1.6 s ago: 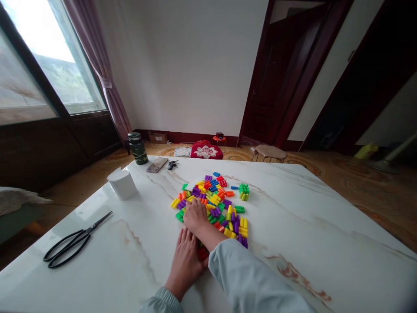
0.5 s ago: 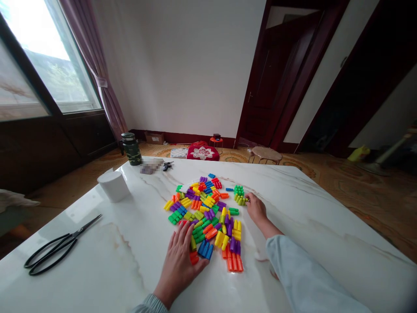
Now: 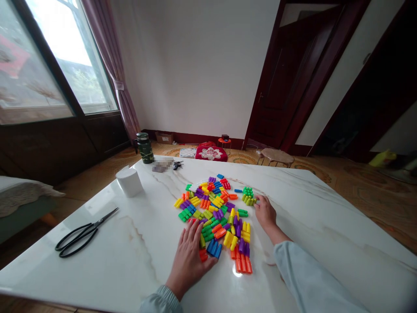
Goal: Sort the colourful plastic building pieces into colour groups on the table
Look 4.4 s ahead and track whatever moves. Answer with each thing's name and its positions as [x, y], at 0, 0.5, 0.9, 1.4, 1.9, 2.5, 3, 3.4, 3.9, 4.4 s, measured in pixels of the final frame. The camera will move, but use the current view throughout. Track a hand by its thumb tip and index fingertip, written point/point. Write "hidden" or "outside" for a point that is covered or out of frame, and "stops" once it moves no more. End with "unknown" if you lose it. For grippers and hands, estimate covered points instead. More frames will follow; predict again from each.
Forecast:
lime green building block: [207, 215] [219, 211] [229, 209] [242, 205] [254, 204] stops
left hand: [210, 257]/[204, 224] [211, 256]/[204, 225] [212, 257]/[203, 224] [210, 256]/[204, 223] [210, 256]/[204, 224] [210, 256]/[204, 224] [213, 256]/[205, 225] [213, 257]/[204, 225] [202, 230]/[203, 208] [199, 223]/[195, 204]
right hand: [257, 205]/[254, 198] [206, 217]/[201, 212] [208, 211]/[205, 209] [239, 205]/[240, 204] [253, 204]/[254, 205] [257, 202]/[256, 198] [259, 233]/[259, 227] [255, 230]/[256, 223] [246, 208]/[242, 206] [220, 181]/[219, 178]

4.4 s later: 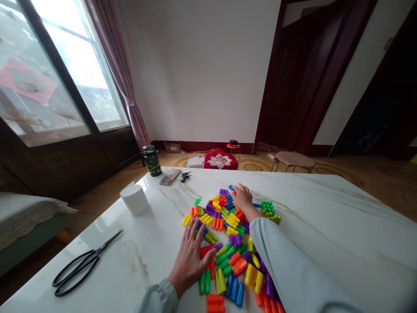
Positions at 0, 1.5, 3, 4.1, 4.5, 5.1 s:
orange three-tube building block: [274, 305] [274, 305] outside outside outside [268, 251]
orange building block: [261, 297] [261, 297] [261, 297] outside [243, 285] [248, 249]
purple building block: [272, 287] [272, 287] [268, 302] hidden hidden outside
red building block: [235, 194] [238, 246] [225, 252] [225, 252] [225, 252] hidden
left hand: [212, 248]/[206, 223] [241, 248]/[237, 240] outside/[229, 263] outside/[229, 266] outside/[228, 266] [243, 251]/[240, 248]
right hand: [233, 193]/[231, 189] [254, 243]/[258, 239] outside outside outside [264, 259]/[258, 237]

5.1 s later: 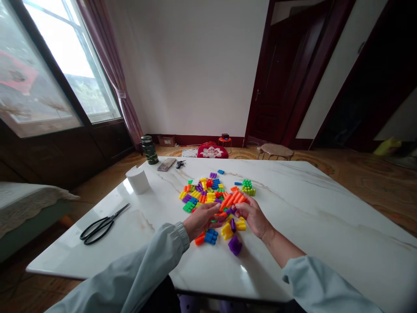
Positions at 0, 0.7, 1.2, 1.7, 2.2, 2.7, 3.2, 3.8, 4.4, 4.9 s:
orange three-tube building block: [237, 199] [224, 213] [248, 199] [233, 201] [250, 199] [248, 197] stops
orange building block: [226, 203] [212, 205] [206, 196] [209, 196] [210, 196] [210, 196] [212, 198] [224, 198] [235, 205] [225, 192]
left hand: [222, 202]/[221, 204] [223, 207]/[217, 209] [216, 198]/[208, 202] [218, 199]/[211, 204] [219, 199]/[212, 204] [219, 199]/[212, 204] [221, 206]/[215, 206] [220, 208]/[221, 203] [208, 212]/[210, 208] [207, 219]/[213, 217]
right hand: [235, 204]/[233, 195] [220, 217]/[222, 214] [247, 195]/[248, 199] [233, 195]/[233, 197] [250, 198]/[251, 198] [250, 198]/[248, 195] [241, 196]/[240, 194] [221, 202]/[220, 201] [234, 207]/[236, 209] [225, 196]/[223, 194]

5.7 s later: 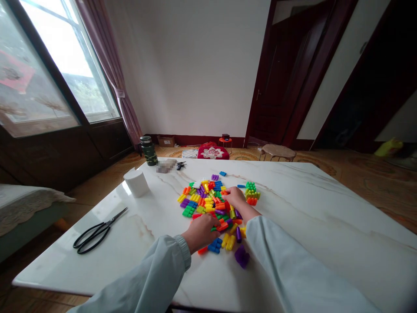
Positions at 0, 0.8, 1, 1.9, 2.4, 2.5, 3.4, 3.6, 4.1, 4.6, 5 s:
orange building block: [225, 193] [264, 202] [264, 201] [260, 202] stops
right hand: [223, 198]/[223, 198] [265, 203]/[263, 201] [264, 203]/[261, 200] [225, 202]/[221, 196] [215, 202]/[215, 199] [217, 198]/[217, 198] [221, 229]/[224, 221] [223, 227]/[227, 216] [249, 208]/[253, 204] [251, 208]/[256, 204] [251, 207]/[258, 204]

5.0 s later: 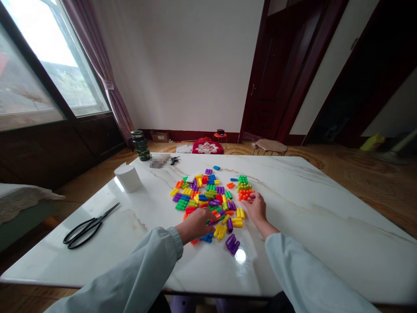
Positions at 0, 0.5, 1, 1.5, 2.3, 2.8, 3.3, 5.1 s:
purple building block: [233, 244] [233, 244] [233, 244] [233, 244] [233, 244] [231, 242] [216, 239] [217, 243]
blue three-tube building block: [207, 237] [207, 237] [207, 237] [207, 237] [207, 237] [208, 238] [202, 230] [254, 196]
left hand: [214, 230]/[219, 223] [211, 232]/[214, 227] [206, 215]/[204, 210] [201, 196]/[203, 197] [206, 202]/[202, 194] [208, 251]/[216, 236] [202, 232]/[207, 221] unknown
right hand: [242, 199]/[249, 196] [217, 200]/[209, 191] [211, 194]/[208, 187] [219, 210]/[215, 202] [221, 208]/[217, 194] [233, 255]/[231, 241] [217, 246]/[218, 231] [258, 198]/[257, 195]

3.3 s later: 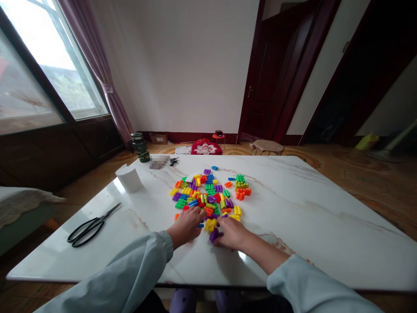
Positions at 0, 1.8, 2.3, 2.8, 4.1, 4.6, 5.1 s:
blue three-tube building block: [201, 226] [250, 194] [250, 193] [249, 193] [249, 193] [250, 194] [245, 212]
small blue building block: hidden hidden hidden hidden [216, 210] [220, 220] [220, 220]
right hand: [215, 241]/[216, 227] [254, 196]/[254, 193] [253, 195]/[253, 192] [256, 195]/[257, 191] [219, 202]/[219, 202] [252, 196]/[252, 192] [251, 210]/[247, 208]

